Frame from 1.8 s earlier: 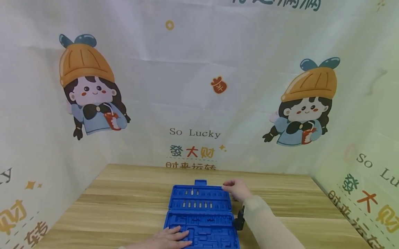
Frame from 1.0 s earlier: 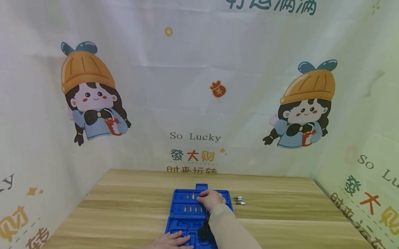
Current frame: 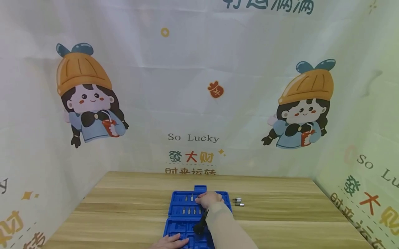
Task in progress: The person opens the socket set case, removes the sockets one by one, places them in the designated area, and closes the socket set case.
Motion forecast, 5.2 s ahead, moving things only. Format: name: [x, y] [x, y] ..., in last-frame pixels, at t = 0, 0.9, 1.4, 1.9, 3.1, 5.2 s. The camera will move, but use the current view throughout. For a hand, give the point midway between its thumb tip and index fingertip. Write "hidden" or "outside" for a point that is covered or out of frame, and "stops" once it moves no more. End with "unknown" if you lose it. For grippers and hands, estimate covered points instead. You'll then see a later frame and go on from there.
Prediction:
small silver bit socket: hidden [197, 197] [197, 196] [203, 194] [240, 207] [240, 208]
right hand: [193, 194] [193, 191] [193, 189] [198, 189] [234, 201] [189, 193]

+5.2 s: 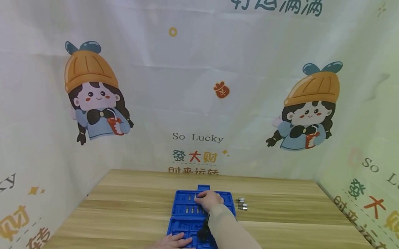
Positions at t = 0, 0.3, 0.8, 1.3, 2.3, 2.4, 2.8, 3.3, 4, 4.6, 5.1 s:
small silver bit socket: [195, 197] [195, 197] hidden hidden [196, 195] [196, 196] [205, 195] [224, 198] [243, 208] stops
right hand: [192, 192] [192, 193] [191, 192] [191, 193] [191, 190] [192, 190] [199, 191] [218, 193] [237, 203] stops

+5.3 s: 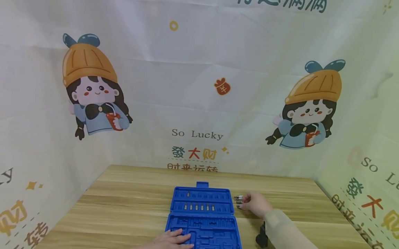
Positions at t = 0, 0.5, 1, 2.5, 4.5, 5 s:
small silver bit socket: [188, 194] [188, 194] [188, 194] [189, 194] [242, 201] [245, 211]
right hand: [234, 199] [207, 185] [186, 185] [184, 189] [235, 195] [238, 205]

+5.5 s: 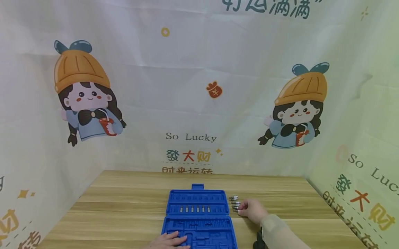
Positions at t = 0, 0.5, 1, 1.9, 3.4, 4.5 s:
blue plastic socket set case: [198, 219] [198, 219] [198, 219] [194, 207] stops
small silver bit socket: [208, 210] [208, 210] [208, 210] [208, 210] [205, 198] [220, 193]
right hand: [232, 206] [233, 205] [228, 200] [201, 192] [200, 192] [213, 189]

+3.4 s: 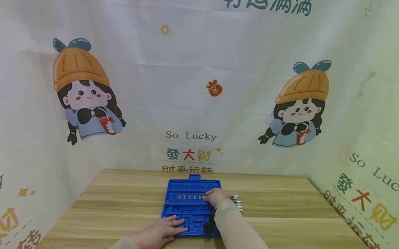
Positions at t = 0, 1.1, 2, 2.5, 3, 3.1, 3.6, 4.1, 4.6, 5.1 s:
small silver bit socket: [204, 197] [219, 192] [239, 211] stops
right hand: [200, 191] [213, 188] [233, 206] [234, 206] [221, 191] [215, 189] [197, 188] [195, 192] stops

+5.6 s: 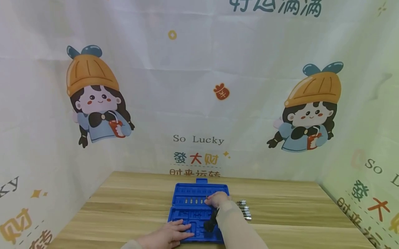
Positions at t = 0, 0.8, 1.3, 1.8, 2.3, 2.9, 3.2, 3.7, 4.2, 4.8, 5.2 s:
small silver bit socket: [206, 201] [215, 195] [233, 199] [248, 212] [248, 221] [249, 222] stops
right hand: [202, 195] [210, 191] [226, 194] [240, 206] [241, 215] [242, 216] [240, 208] [214, 182] [194, 183] [197, 195] [197, 195]

